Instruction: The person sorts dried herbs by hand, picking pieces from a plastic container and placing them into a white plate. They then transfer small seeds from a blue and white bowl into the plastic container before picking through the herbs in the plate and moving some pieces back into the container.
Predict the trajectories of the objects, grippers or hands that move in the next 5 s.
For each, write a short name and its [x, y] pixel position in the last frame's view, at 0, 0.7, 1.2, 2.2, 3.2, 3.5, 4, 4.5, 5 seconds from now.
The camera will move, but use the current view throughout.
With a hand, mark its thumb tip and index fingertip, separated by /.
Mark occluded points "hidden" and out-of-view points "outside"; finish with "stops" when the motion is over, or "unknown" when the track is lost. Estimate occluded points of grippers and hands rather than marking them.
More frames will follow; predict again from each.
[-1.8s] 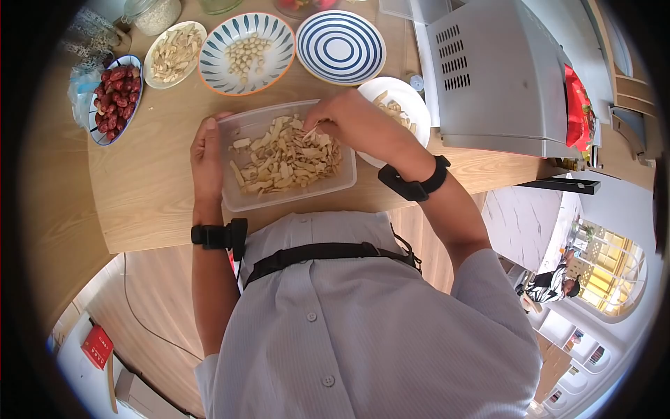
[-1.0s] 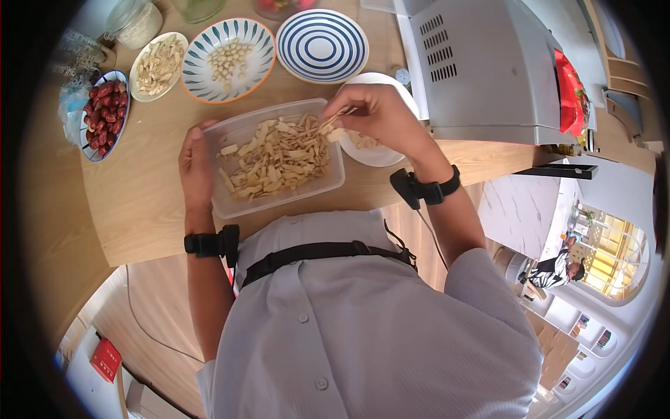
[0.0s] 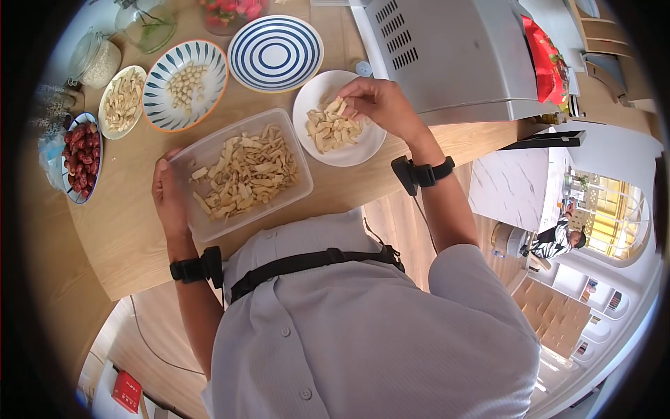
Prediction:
bunch of dried herb slices: hidden hidden hidden hidden hidden [232, 190] [229, 165] stops
right hand: [351, 101]/[341, 97] [356, 102]/[348, 96] [338, 74]/[330, 60] [231, 162]/[215, 164] [244, 207]/[234, 208] [242, 192]/[229, 194] [239, 178]/[228, 173] [231, 165]/[222, 164] [225, 164]/[226, 168]

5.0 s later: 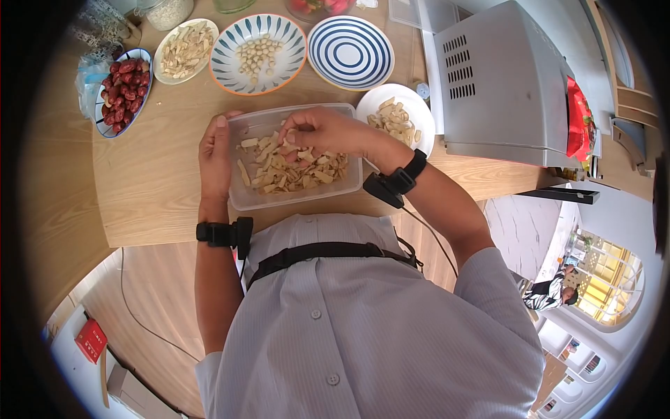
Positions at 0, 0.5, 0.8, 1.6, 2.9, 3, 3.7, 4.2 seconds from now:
bunch of dried herb slices: [290, 144] [293, 145] [292, 143] [295, 148] [396, 121] [402, 120] [408, 120] hidden
right hand: [287, 139]/[284, 144] [287, 137]/[282, 141] [290, 151]/[280, 144] [296, 114]/[279, 144] [403, 113]/[393, 105] [409, 117]/[400, 107] [419, 114]/[404, 105] [420, 113]/[406, 102]

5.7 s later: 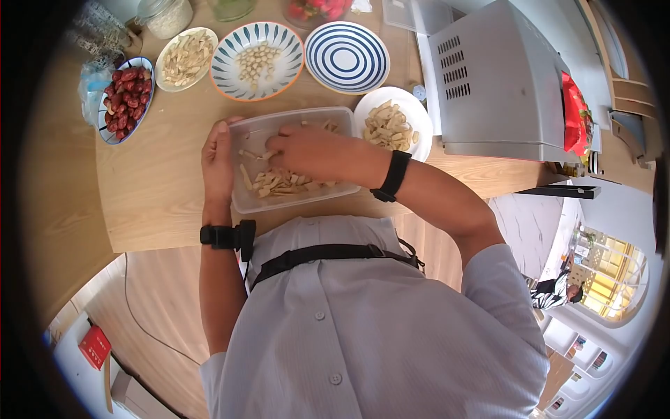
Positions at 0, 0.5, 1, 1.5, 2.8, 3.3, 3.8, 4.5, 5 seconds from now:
bunch of dried herb slices: hidden [286, 156] [289, 144] [289, 140] [291, 146] [322, 134] [381, 122] hidden hidden
right hand: [293, 167]/[276, 168] [300, 158]/[284, 160] [296, 150]/[280, 149] [300, 143]/[275, 144] [299, 140]/[282, 142] [329, 131]/[312, 129] [388, 126]/[381, 113] [328, 161]/[314, 156] [319, 151]/[311, 140]

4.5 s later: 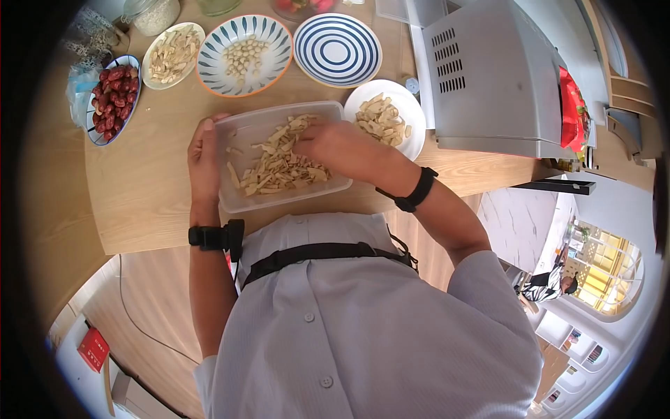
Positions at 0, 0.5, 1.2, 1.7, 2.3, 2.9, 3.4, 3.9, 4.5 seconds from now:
bunch of dried herb slices: hidden [299, 141] [294, 143] [297, 141] [298, 142] [297, 143] [342, 125] [379, 119] [388, 120]
right hand: [317, 157]/[302, 152] [307, 147]/[299, 135] [298, 146]/[294, 141] [296, 142]/[293, 137] [297, 141]/[292, 135] [294, 135]/[291, 133] [350, 116]/[342, 111] [387, 121]/[381, 116] [397, 115]/[391, 111]

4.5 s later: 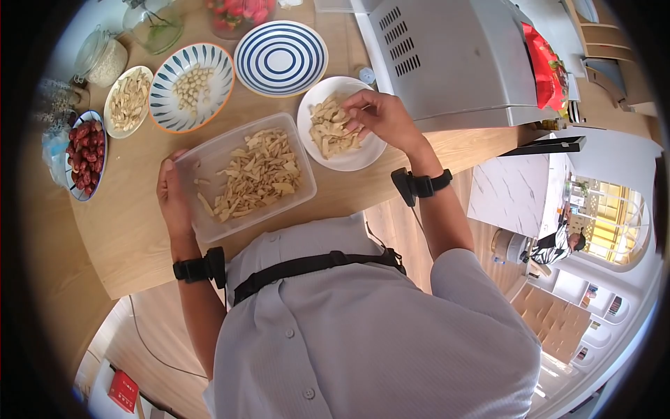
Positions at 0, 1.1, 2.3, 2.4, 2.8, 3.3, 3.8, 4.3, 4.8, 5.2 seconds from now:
dried herb slice: hidden hidden [245, 145] [244, 145] [297, 121] [333, 112] hidden hidden hidden hidden
right hand: [352, 111]/[345, 108] [270, 179]/[256, 167] [270, 151]/[251, 145] [268, 152]/[248, 143] [299, 131]/[284, 115] [341, 112]/[334, 105] [304, 135]/[290, 124] [265, 180]/[234, 172] [267, 174]/[245, 170] [268, 164]/[251, 164]

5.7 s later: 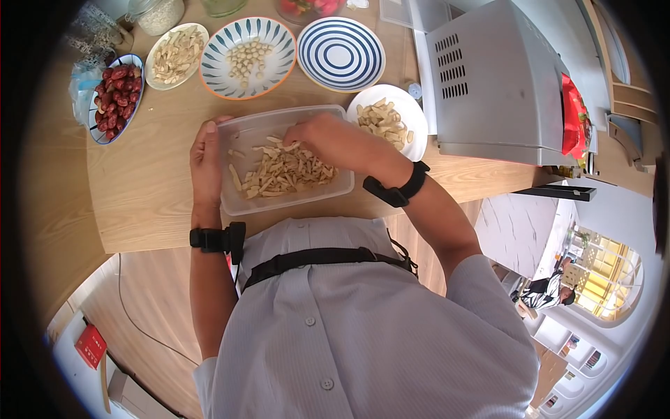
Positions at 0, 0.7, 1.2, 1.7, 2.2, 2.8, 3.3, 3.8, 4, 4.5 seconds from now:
pinch of dried herb slices: hidden hidden hidden [290, 146] [294, 145] [311, 142] [383, 133] hidden hidden hidden
right hand: [308, 147]/[291, 142] [308, 148]/[289, 141] [306, 144]/[290, 140] [298, 145]/[288, 140] [306, 143]/[293, 139] [324, 134]/[311, 135] [392, 133]/[382, 125] [342, 141]/[322, 130] [315, 148]/[299, 139] [319, 144]/[310, 140]

